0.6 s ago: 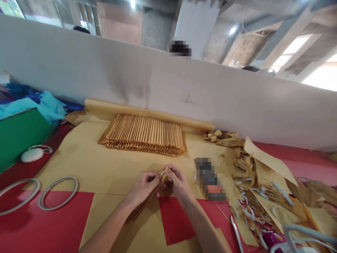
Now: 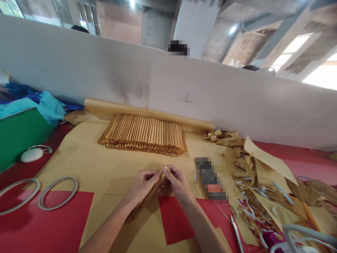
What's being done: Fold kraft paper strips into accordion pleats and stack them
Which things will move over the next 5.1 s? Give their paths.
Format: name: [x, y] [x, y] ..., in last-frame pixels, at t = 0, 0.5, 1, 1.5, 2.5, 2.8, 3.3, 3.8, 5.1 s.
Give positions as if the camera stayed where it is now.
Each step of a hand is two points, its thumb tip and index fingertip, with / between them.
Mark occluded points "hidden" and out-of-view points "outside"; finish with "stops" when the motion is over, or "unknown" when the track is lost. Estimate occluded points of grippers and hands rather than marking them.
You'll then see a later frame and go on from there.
small pleated kraft paper strip: [150, 194] [148, 196] [149, 194] [154, 185] [156, 177] stops
left hand: [164, 172]/[165, 181] [162, 172]/[162, 180] [161, 173]/[161, 178] [160, 175]/[161, 180] [153, 175]/[155, 176] [153, 174]/[155, 177] [153, 174]/[155, 177] stops
right hand: [164, 170]/[162, 172] [163, 169]/[161, 172] [166, 167]/[164, 171] [169, 166]/[168, 169] [163, 174]/[156, 174] [164, 176]/[156, 175] [161, 175]/[157, 176] [162, 175]/[158, 177] [163, 173]/[160, 177]

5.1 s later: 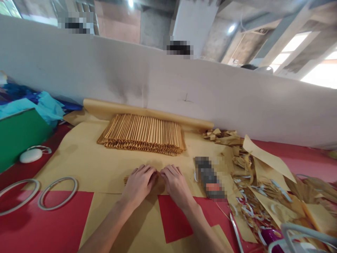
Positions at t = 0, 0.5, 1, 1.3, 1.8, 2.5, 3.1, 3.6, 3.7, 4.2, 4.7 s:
left hand: [155, 174]/[156, 176] [154, 174]/[155, 178] [156, 170]/[160, 174] [155, 169]/[159, 168] [156, 173]/[162, 171] [156, 173]/[157, 174] [156, 173]/[157, 175] [155, 171]/[156, 174] [153, 171]/[154, 173] [154, 173]/[156, 176] [158, 172]/[160, 178]
right hand: [163, 173]/[159, 176] [164, 172]/[161, 175] [168, 168]/[166, 162] [166, 166]/[162, 169] [166, 166]/[163, 171] [162, 169]/[159, 174] [161, 169]/[159, 175] [161, 169]/[159, 175] [162, 168]/[159, 173] [162, 169]/[160, 172] [163, 167]/[162, 172]

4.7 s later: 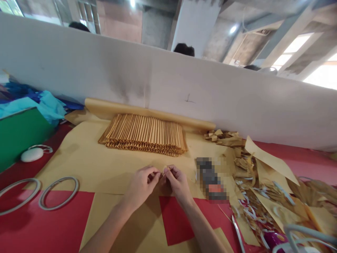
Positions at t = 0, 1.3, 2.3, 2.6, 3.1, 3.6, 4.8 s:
left hand: [160, 173]/[162, 179] [165, 174]/[165, 186] [169, 178]/[167, 187] [168, 178]/[167, 190] [165, 179]/[165, 186] [165, 175]/[167, 187] [153, 169]/[153, 169]
right hand: [165, 168]/[164, 173] [169, 165]/[168, 176] [180, 162]/[179, 174] [182, 162]/[181, 173] [188, 162]/[184, 171] [170, 168]/[169, 179] [174, 166]/[170, 166]

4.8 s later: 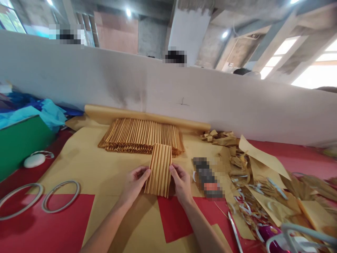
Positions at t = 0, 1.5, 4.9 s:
small pleated kraft paper strip: [160, 170] [167, 168] [171, 176]
notched flat kraft paper sheet: [141, 232] outside [152, 250]
left hand: [151, 169]/[151, 170] outside [111, 237]/[125, 216]
right hand: [171, 166]/[168, 166] [165, 182]/[159, 176] unknown

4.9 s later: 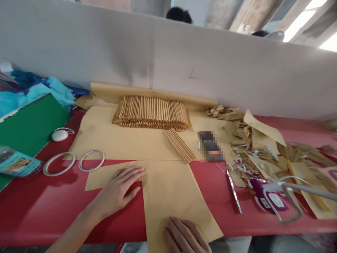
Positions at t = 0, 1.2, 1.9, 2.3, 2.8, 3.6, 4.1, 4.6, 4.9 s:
notched flat kraft paper sheet: [168, 193] [167, 178] [166, 177] [166, 177] [167, 177] [168, 179] [170, 180] stops
left hand: [137, 187]/[146, 173] [151, 205]/[154, 185] [148, 204]/[151, 183] [147, 205]/[151, 184] [147, 205]/[151, 183] [148, 204]/[151, 183] [150, 203]/[155, 183] [154, 206]/[160, 188] [154, 204]/[159, 189]

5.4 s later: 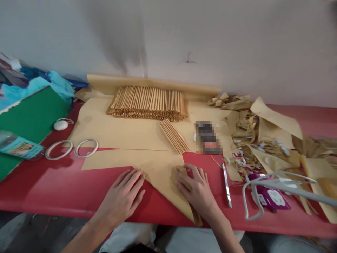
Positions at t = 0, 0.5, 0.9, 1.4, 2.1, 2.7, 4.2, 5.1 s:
left hand: [141, 190]/[147, 177] [167, 215]/[179, 201] [175, 227]/[189, 216] [170, 229]/[185, 220] [166, 227]/[179, 216] [168, 233]/[182, 222] [151, 196]/[164, 183] [173, 224]/[186, 207]
right hand: [180, 180]/[174, 170] [179, 181]/[175, 170] [179, 181]/[175, 170] [182, 179]/[175, 170] [181, 174]/[173, 164] [181, 174]/[173, 165] [182, 174]/[174, 165] [190, 180]/[174, 166]

